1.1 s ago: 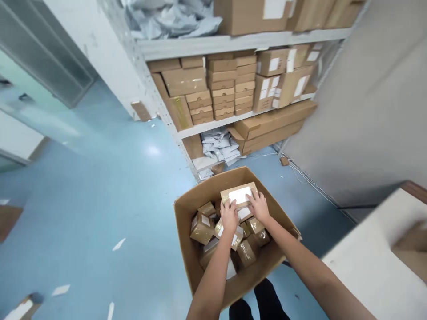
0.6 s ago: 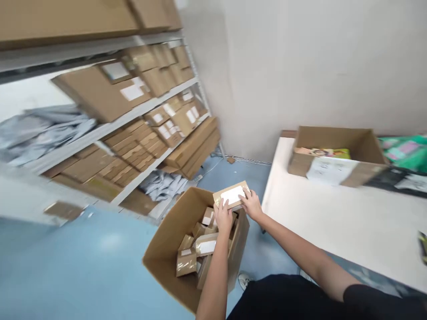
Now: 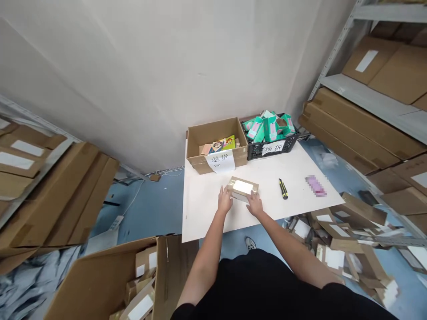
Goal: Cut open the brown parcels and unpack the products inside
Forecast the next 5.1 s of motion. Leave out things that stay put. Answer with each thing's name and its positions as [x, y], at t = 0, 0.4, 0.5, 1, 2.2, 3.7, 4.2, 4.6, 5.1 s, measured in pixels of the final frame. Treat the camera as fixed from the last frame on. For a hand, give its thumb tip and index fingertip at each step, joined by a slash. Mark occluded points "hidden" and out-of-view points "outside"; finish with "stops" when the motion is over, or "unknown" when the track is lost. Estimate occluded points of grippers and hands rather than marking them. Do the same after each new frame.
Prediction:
small brown parcel with white label: [243, 188] [240, 187] [240, 186] [250, 182] [255, 189] stops
black and yellow utility knife: [283, 188] [283, 188] [283, 188] [283, 188] [254, 181] [264, 178] [278, 191] stops
left hand: [229, 199]/[233, 190] [233, 202]/[234, 193] [235, 199]/[235, 190] [246, 190]/[243, 176] [253, 197]/[248, 180] [254, 198]/[245, 194] [262, 195]/[256, 185] stops
right hand: [248, 203]/[245, 192] [246, 192]/[246, 184] [245, 192]/[245, 184] [252, 191]/[254, 183] [257, 183]/[253, 175] [261, 182]/[265, 175] [273, 187]/[275, 189] stops

